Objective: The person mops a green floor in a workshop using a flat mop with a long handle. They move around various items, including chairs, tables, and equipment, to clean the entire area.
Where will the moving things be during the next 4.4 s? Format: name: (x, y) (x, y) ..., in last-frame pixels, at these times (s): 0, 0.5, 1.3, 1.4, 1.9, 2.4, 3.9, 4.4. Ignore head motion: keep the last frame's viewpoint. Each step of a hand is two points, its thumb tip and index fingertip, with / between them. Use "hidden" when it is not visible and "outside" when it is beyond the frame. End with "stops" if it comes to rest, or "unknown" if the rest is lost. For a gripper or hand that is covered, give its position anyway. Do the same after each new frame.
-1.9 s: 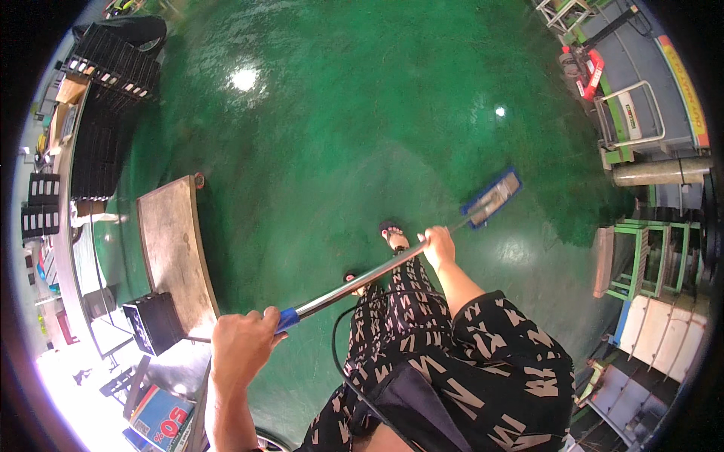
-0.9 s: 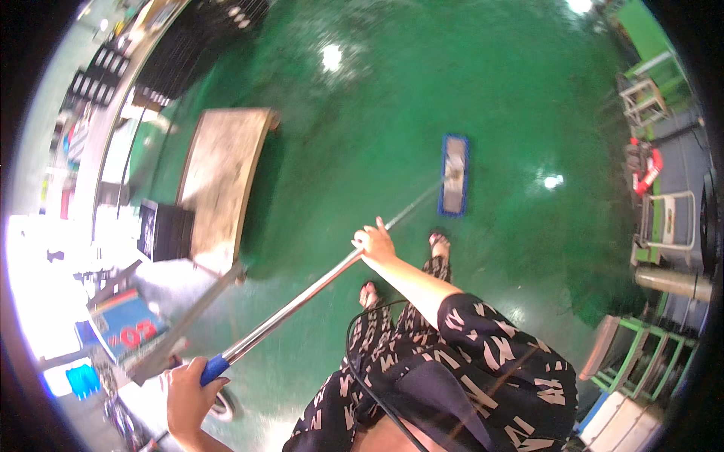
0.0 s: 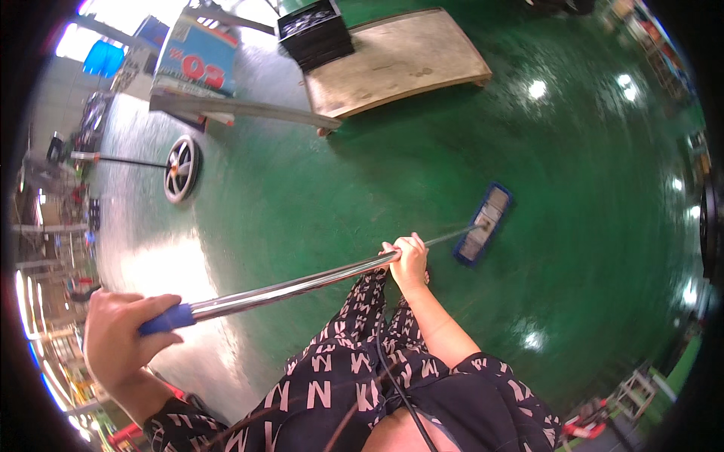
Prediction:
flat mop with long metal handle: (376, 263) (290, 254) (170, 247) (168, 231) (169, 184) (173, 167) (173, 112) (183, 91)
left hand: (183, 333)/(173, 293) (170, 388)/(152, 360) (103, 335)/(96, 313) (105, 310)/(98, 289) (112, 246)/(112, 229) (125, 212)/(125, 201) (131, 143)/(133, 138) (138, 125)/(141, 124)
right hand: (389, 243)/(397, 249) (304, 237)/(314, 236) (208, 238)/(215, 237) (207, 220)/(214, 218) (213, 172)/(219, 170) (216, 151)/(220, 150) (199, 110)/(201, 105) (203, 94)/(205, 91)

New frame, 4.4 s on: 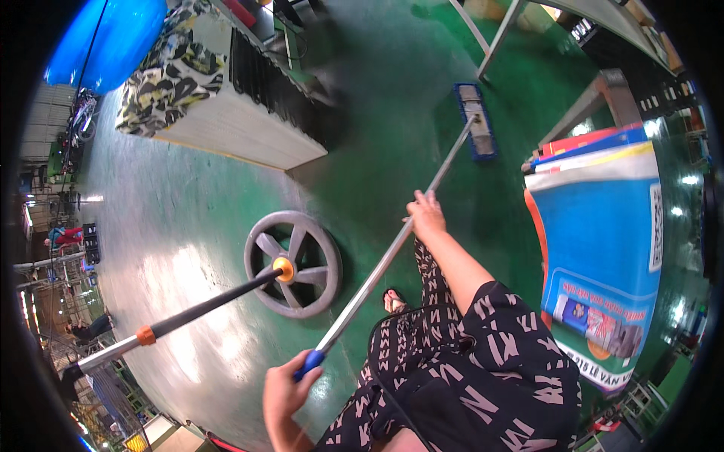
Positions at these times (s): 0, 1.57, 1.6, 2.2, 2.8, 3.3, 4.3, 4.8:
flat mop with long metal handle: (402, 237) (390, 43) (394, 40) (384, 57) outside (374, 114) (343, 19) (369, 116)
left hand: (318, 372)/(308, 354) (345, 66)/(335, 68) (350, 62)/(340, 65) (361, 173)/(359, 182) (357, 24)/(352, 38) (366, 261)/(364, 281) (329, 74)/(324, 92) (393, 287)/(387, 309)
right hand: (408, 220)/(411, 214) (389, 56)/(399, 37) (393, 52)/(401, 34) (371, 71)/(373, 72) (470, 86)/(478, 81) (465, 102)/(471, 99) (399, 53)/(400, 39) (365, 132)/(368, 136)

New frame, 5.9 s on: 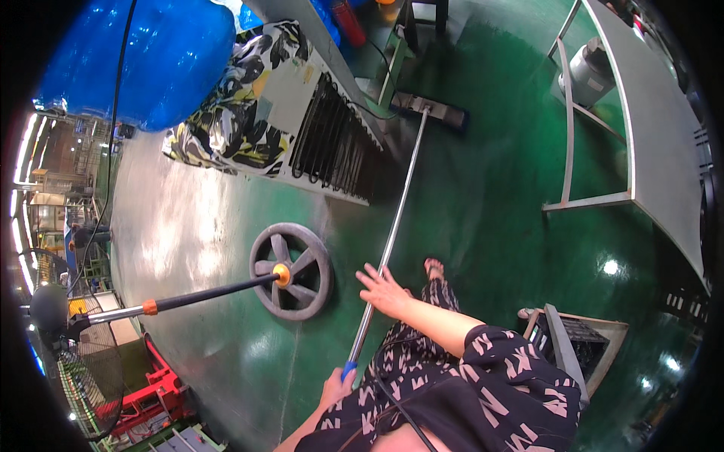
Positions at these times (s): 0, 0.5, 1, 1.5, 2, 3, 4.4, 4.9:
flat mop with long metal handle: (389, 246) (403, 221) (347, 298) (326, 364) (323, 348) (296, 411) (261, 427) (254, 427)
left hand: (354, 367)/(345, 373) (363, 351)/(356, 340) (290, 401)/(282, 390) outside (239, 434)/(238, 416) outside outside outside
right hand: (372, 296)/(369, 291) (386, 260)/(386, 252) (352, 283)/(355, 277) (308, 389)/(310, 382) (334, 337)/(339, 330) (262, 421)/(267, 419) (266, 400)/(271, 403) (266, 396)/(271, 397)

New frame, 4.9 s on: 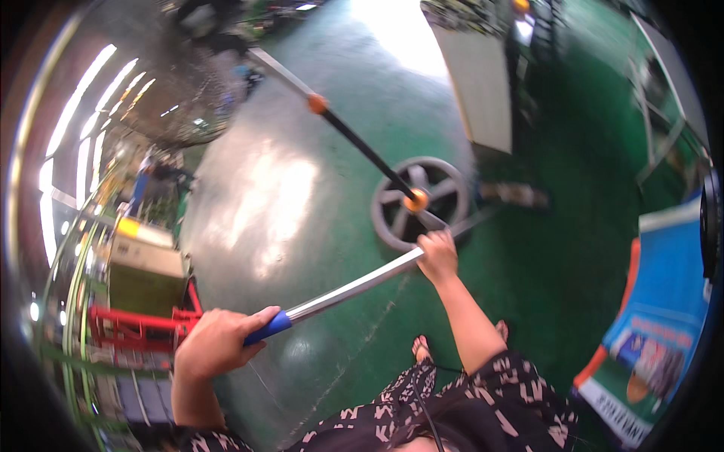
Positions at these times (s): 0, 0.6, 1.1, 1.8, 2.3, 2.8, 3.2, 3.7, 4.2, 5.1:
flat mop with long metal handle: (405, 260) (408, 320) (468, 366) (335, 266) (337, 295) (411, 422) (414, 431) (274, 271) (297, 307) (456, 417)
left hand: (266, 345)/(281, 309) (240, 342)/(262, 318) (333, 357)/(366, 344) (180, 244)/(187, 220) (186, 284)/(198, 264) (319, 382)/(342, 376) (346, 383)/(356, 380) (161, 235)/(167, 226) (165, 246)/(171, 238) (405, 363)/(417, 354)
right hand: (418, 248)/(426, 249) (425, 305)/(429, 307) (488, 351)/(490, 354) (352, 256)/(353, 258) (355, 280)/(358, 282) (424, 408)/(434, 414) (410, 393)/(429, 411) (240, 258)/(239, 253) (276, 284)/(279, 287) (310, 422)/(310, 425)

